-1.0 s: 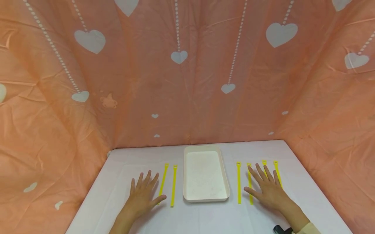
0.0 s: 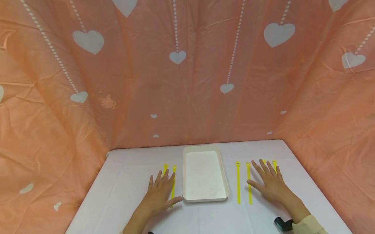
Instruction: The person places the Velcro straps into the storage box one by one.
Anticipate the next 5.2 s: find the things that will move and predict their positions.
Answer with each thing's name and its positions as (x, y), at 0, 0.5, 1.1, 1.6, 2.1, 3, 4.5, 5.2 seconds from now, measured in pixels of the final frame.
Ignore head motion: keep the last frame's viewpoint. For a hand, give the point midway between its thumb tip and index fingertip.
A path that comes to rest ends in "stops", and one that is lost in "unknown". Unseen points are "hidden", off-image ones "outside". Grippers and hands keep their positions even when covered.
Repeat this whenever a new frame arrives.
yellow Velcro strap: (275, 164) (275, 164) (275, 164) (275, 164) (275, 164) (275, 164) (283, 180) (282, 177)
right hand: (248, 172) (251, 169) (256, 166) (264, 164) (273, 164) (273, 165) (274, 165) (271, 159)

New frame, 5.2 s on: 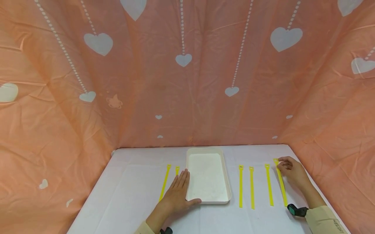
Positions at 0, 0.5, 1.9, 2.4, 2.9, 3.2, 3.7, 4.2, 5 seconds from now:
yellow Velcro strap: (281, 183) (278, 179) (247, 164) (234, 162) (221, 165) (214, 166) (204, 170) (199, 172) (194, 175)
right hand: (276, 164) (272, 159) (244, 148) (232, 148) (220, 149) (212, 151) (202, 154) (198, 156) (193, 161)

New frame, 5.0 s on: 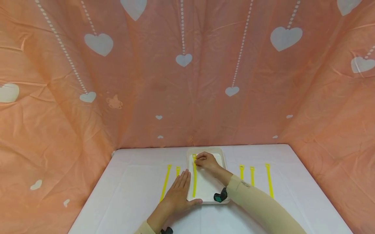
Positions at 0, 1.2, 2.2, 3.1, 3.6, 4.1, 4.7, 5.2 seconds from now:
right hand: (193, 161) (191, 163) (193, 165) (205, 162) (214, 164) (230, 166) (248, 167) (261, 167)

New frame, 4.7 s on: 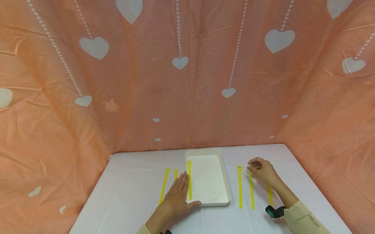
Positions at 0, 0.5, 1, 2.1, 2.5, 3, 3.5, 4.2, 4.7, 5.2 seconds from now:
yellow Velcro strap: (270, 192) (270, 192) (270, 192) (268, 185) (268, 185) (267, 185) (267, 184) (266, 181) (262, 179) (255, 174)
right hand: (246, 167) (259, 168) (265, 166) (265, 167) (265, 168) (265, 168) (265, 167) (262, 163) (256, 158) (250, 154)

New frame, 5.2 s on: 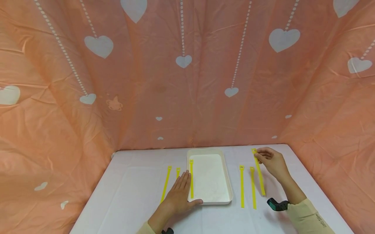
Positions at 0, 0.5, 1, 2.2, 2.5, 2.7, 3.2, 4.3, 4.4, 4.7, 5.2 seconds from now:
yellow Velcro strap: (259, 172) (250, 169) (238, 167) (210, 175) (206, 176) (204, 176) (201, 176) (198, 178) stops
right hand: (253, 153) (245, 150) (236, 149) (208, 158) (203, 158) (201, 158) (198, 159) (195, 164) stops

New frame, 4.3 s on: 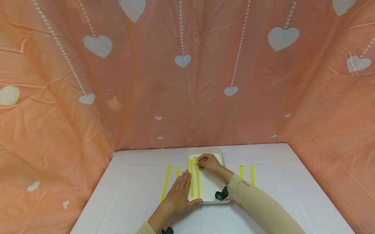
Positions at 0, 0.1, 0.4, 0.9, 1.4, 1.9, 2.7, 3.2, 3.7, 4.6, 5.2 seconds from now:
right hand: (194, 163) (195, 163) (195, 164) (195, 164) (195, 165) (196, 165) (198, 167) (201, 168) (207, 169) (227, 167) (243, 166)

